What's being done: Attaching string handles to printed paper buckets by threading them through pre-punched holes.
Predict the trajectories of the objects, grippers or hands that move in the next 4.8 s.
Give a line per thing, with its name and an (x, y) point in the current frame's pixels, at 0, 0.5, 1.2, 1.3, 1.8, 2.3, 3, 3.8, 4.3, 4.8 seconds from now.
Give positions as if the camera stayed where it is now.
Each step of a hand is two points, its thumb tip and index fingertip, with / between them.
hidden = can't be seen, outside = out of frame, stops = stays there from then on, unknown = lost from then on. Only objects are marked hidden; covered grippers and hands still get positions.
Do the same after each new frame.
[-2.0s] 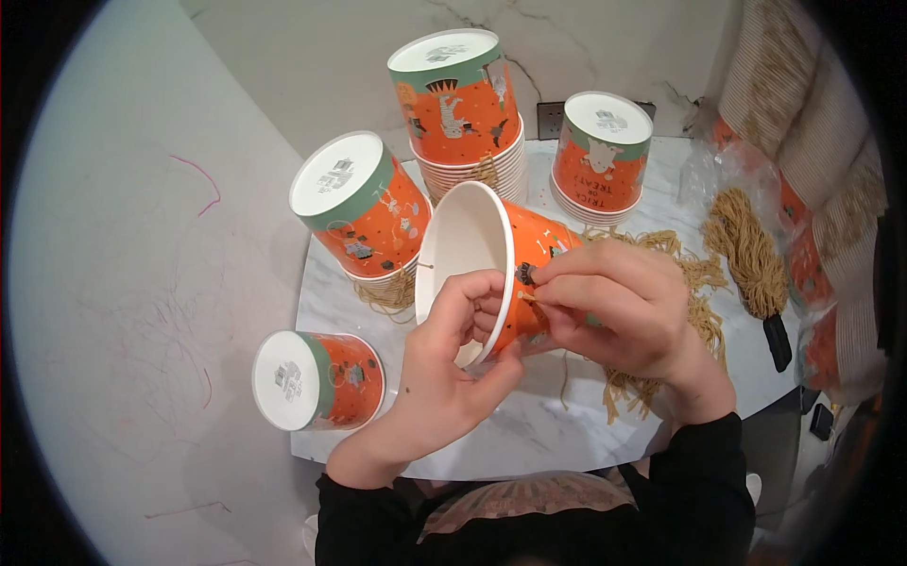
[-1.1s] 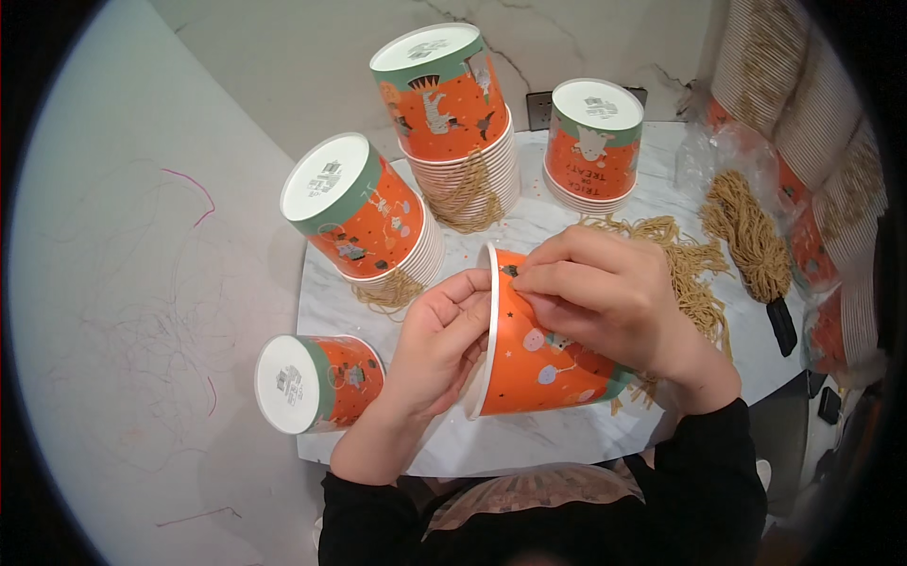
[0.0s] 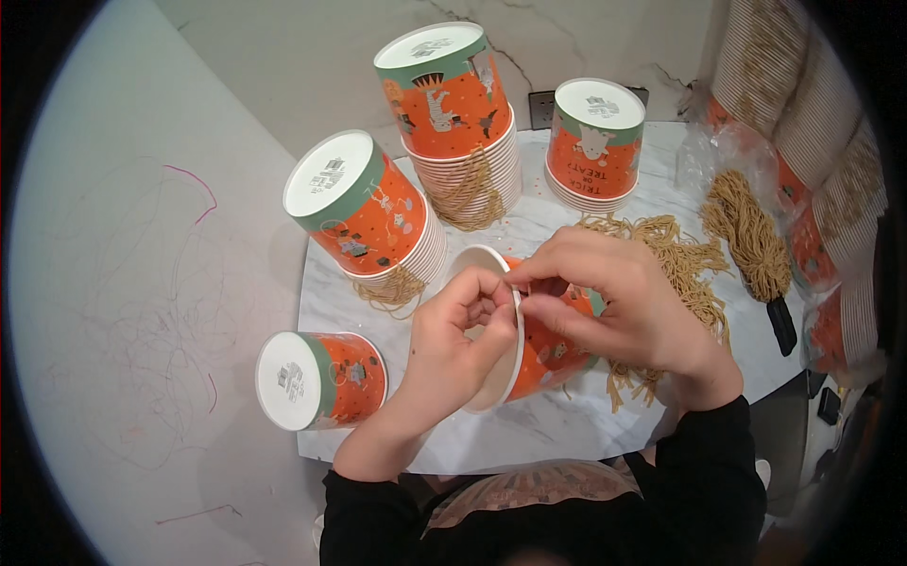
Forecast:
orange printed paper bucket: (522, 333) (535, 347) (554, 378) (554, 379) (556, 389) (549, 367) stops
tan string handle: (513, 287) (513, 280) (515, 311) (512, 309) (473, 397) (495, 371) (498, 367) (495, 371) (497, 365) (505, 366)
left hand: (508, 309)/(505, 302) (512, 299)/(514, 298) (503, 310)/(505, 313) (494, 312)/(496, 321) (458, 279)/(457, 300) (493, 292)/(474, 287) (485, 290)/(478, 284) (481, 299)/(493, 298) (490, 289)/(495, 288) (495, 282)/(504, 282)
right hand: (536, 312)/(523, 277) (549, 307)/(538, 278) (545, 326)/(530, 315) (545, 327)/(530, 316) (533, 328)/(520, 322) (533, 289)/(528, 283) (509, 285)/(502, 269) (511, 291)/(508, 275) (519, 295)/(514, 283) (510, 305)/(518, 284)

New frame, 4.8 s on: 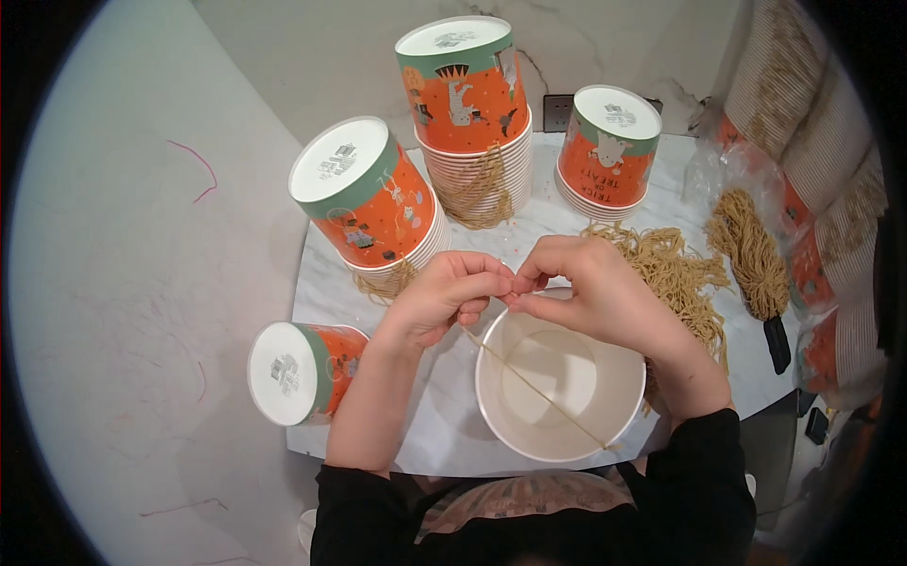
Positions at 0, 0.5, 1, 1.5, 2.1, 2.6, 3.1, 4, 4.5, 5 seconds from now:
left hand: (504, 282)/(513, 284) (514, 282)/(516, 280) (521, 294)/(527, 282) (521, 261)/(520, 249) (515, 277)/(516, 270) (514, 280)/(519, 271) (517, 256)/(523, 250) (523, 256)/(511, 253) (523, 260)/(512, 253) (516, 260)/(523, 261)
right hand: (521, 308)/(529, 286) (535, 300)/(543, 286) (535, 306)/(537, 290) (539, 263)/(540, 260) (538, 283)/(542, 275) (531, 291)/(536, 280) (541, 255)/(542, 255) (534, 257)/(538, 257) stops

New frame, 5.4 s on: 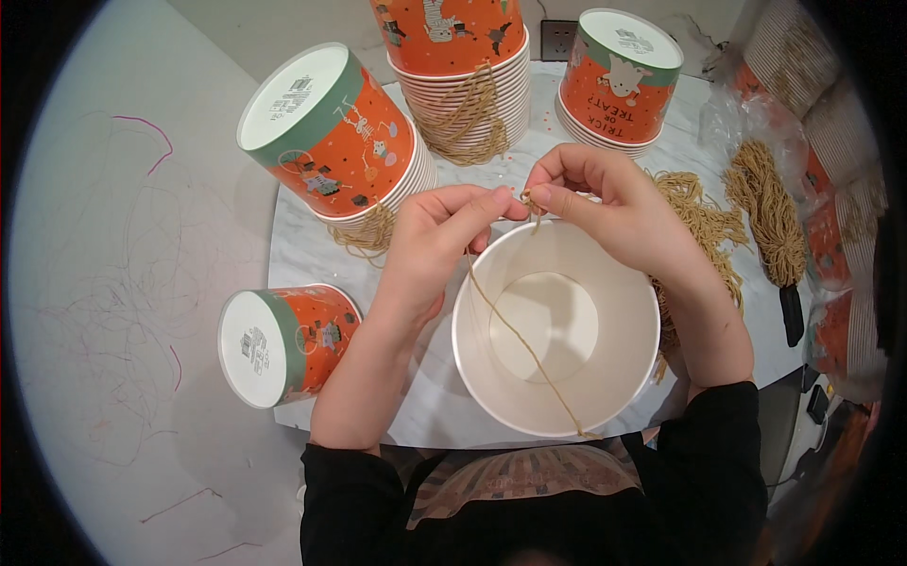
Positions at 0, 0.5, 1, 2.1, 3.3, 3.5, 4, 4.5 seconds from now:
tan string handle: (503, 318) (504, 319) (504, 317) (502, 328) (500, 347) (503, 346) (494, 347) (493, 343)
left hand: (504, 195)/(516, 211) (510, 199)/(516, 209) (493, 195)/(499, 209) (517, 206)/(522, 211) (515, 233)/(517, 240) (518, 235)/(519, 242) (508, 245)/(510, 240) (496, 255)/(487, 254)
right hand: (534, 196)/(537, 199) (533, 206)/(528, 194) (542, 213)/(541, 212) (544, 221)/(547, 223) (550, 540)/(580, 529) (648, 533)/(677, 499) (552, 531)/(544, 519) (576, 139)/(560, 130)

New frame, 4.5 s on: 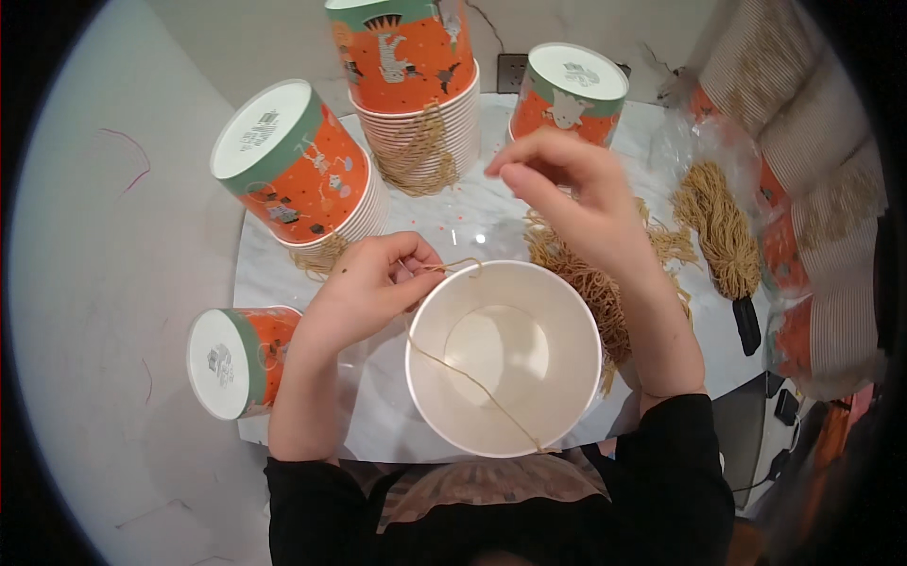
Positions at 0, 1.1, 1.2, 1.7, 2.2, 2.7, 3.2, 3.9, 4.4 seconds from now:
orange printed paper bucket: (503, 358) (508, 373) (508, 376) (506, 377) (490, 387) (499, 382) (501, 401) (477, 402) (485, 386)
tan string handle: (439, 361) (457, 357) (457, 365) (433, 374) (405, 390) (443, 401) (451, 429) (419, 424) (430, 412)
left hand: (440, 280)/(433, 279) (434, 277)/(424, 276) (430, 284)/(419, 285) (382, 289)/(387, 287) (357, 317)/(364, 317) (438, 310)/(442, 280) (452, 326)/(463, 312) (439, 310)/(438, 305) (439, 295)/(436, 288)
right hand: (506, 174)/(495, 164) (459, 272)/(461, 287) (462, 282)/(467, 297) (470, 288)/(466, 296) (472, 291)/(471, 300) (474, 288)/(468, 296) (490, 316)/(478, 299) (489, 328)/(472, 316) (472, 314)/(464, 301)

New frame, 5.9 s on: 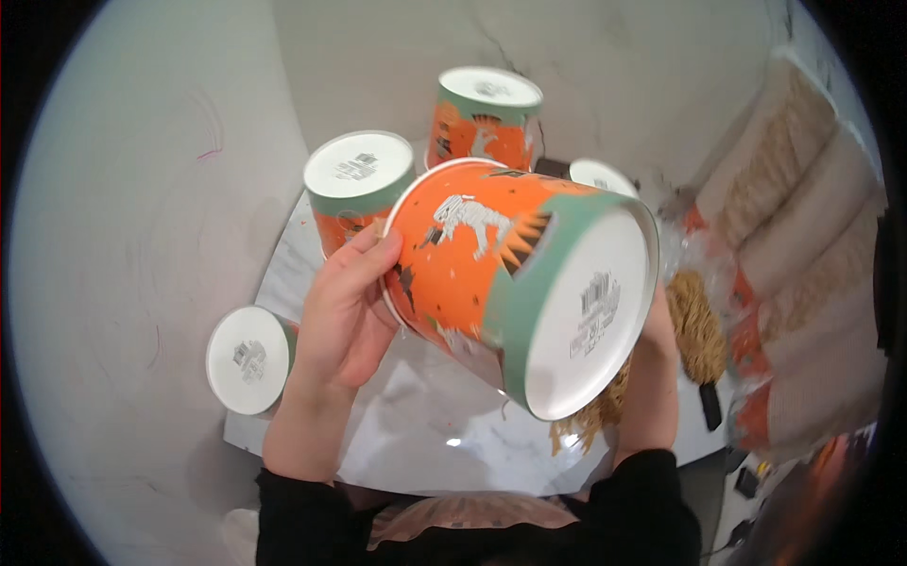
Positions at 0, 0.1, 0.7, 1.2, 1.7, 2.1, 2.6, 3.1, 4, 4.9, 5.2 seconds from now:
orange printed paper bucket: (517, 280) (497, 281) (407, 132) (288, 160) (308, 207) (311, 222) (317, 223) (329, 219) (358, 216) stops
orange printed paper bucket: (604, 178) (604, 178) (604, 178) (604, 178) (604, 178) (604, 178) (604, 178) (604, 178) (573, 217) (550, 189) (481, 279)
left hand: (397, 232)/(429, 214) (383, 228)/(419, 211) (228, 235)/(292, 179) (178, 244)/(226, 197) (162, 254)/(193, 214) (172, 255)/(192, 218) (176, 256)/(195, 222) (182, 255)/(201, 219) (268, 245)/(287, 218) (437, 275)/(419, 211) (469, 286)/(447, 220)
right hand: (591, 288)/(593, 235) (575, 319)/(575, 239) (535, 201)/(595, 73) (317, 157)/(420, 68) (328, 194)/(431, 119) (336, 215)/(428, 138) (334, 225)/(430, 151) (338, 237)/(426, 151) (593, 219)/(611, 207) (631, 257)/(662, 234) (572, 311)/(592, 279)

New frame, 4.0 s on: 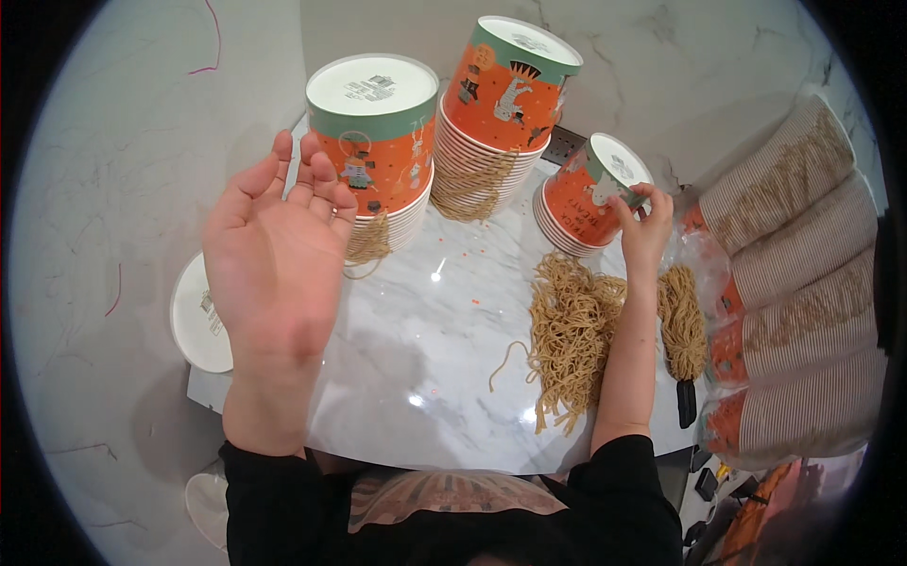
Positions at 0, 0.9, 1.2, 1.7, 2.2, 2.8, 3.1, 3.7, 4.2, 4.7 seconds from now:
orange printed paper bucket: (595, 191) (598, 150) (519, 229) (513, 226) (502, 239) (505, 231) stops
tan string handle: (505, 359) (505, 359) (505, 359) (507, 356) (510, 353) (558, 307) (539, 310) (469, 221) (519, 284) (522, 303)
left hand: (269, 163)/(295, 137) (483, 216)/(456, 147) (504, 238)/(483, 163) (485, 259)/(485, 187) (490, 266)/(479, 203) (538, 321)/(540, 290) (526, 313)/(524, 305) (420, 215)/(422, 203) (487, 280)/(491, 267) (498, 295)/(492, 285)
right hand: (613, 198)/(633, 189) (665, 242)/(700, 225) (591, 286)/(616, 257) (497, 369)/(499, 369) (520, 356)/(524, 345) (545, 310)/(554, 300) (540, 316)/(550, 305) (672, 279)/(671, 288) (661, 296)/(674, 265) (508, 320)/(517, 285)

